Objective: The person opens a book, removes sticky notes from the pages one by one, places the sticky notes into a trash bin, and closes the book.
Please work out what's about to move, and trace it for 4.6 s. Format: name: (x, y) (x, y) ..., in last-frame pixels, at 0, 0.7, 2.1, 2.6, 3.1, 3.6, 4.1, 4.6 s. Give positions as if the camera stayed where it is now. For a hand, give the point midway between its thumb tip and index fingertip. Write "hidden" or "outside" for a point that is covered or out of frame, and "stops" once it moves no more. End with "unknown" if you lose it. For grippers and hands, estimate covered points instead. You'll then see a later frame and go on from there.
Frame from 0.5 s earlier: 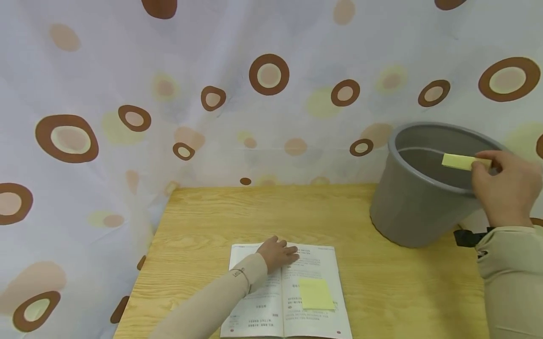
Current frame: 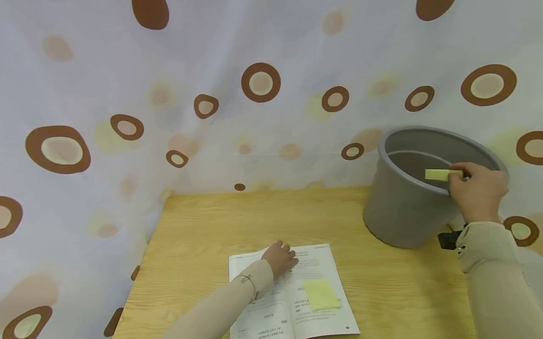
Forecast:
yellow sticky note: (321, 295) (321, 295) (315, 295) (313, 285) (313, 280) (326, 269) (352, 247) (449, 181)
right hand: (453, 169) (459, 164) (317, 295) (321, 282) (326, 276) (338, 264) (358, 245) (463, 180)

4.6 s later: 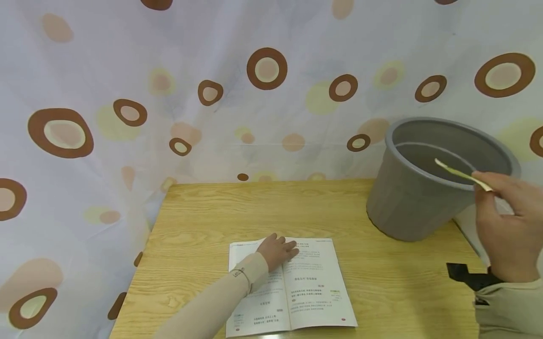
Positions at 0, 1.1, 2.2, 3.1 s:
left hand: (296, 255) (295, 254) (293, 253) (247, 256)
right hand: (476, 174) (460, 161) (300, 273) (288, 314)

